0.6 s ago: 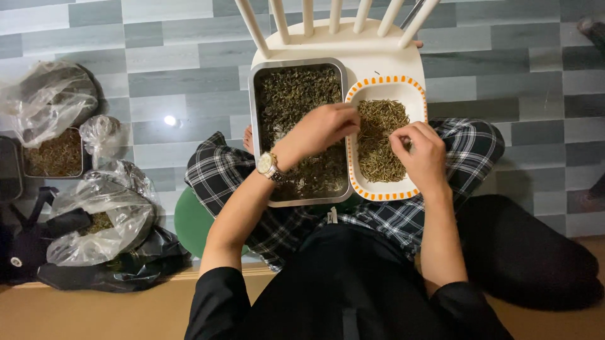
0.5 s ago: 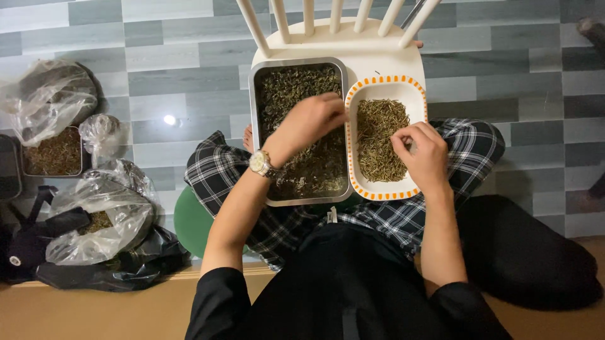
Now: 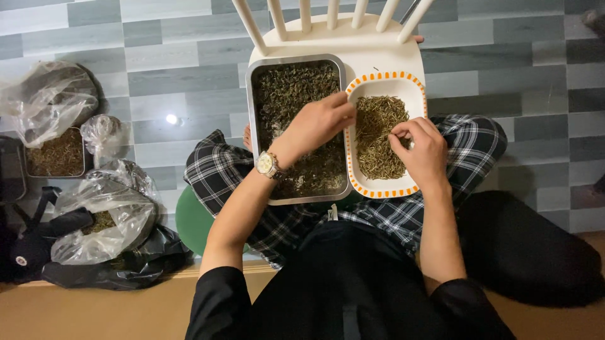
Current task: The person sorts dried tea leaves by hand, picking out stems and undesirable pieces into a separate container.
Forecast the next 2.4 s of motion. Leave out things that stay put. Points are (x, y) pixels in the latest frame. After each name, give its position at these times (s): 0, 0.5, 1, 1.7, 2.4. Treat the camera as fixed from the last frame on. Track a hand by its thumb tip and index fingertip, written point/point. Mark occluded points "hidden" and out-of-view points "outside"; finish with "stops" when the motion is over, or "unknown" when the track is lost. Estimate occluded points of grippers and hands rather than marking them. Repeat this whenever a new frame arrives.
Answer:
left hand: (353, 121)/(347, 113) (373, 159)/(361, 144) (318, 133)/(319, 84) (301, 89)/(301, 84) (313, 108)/(312, 97)

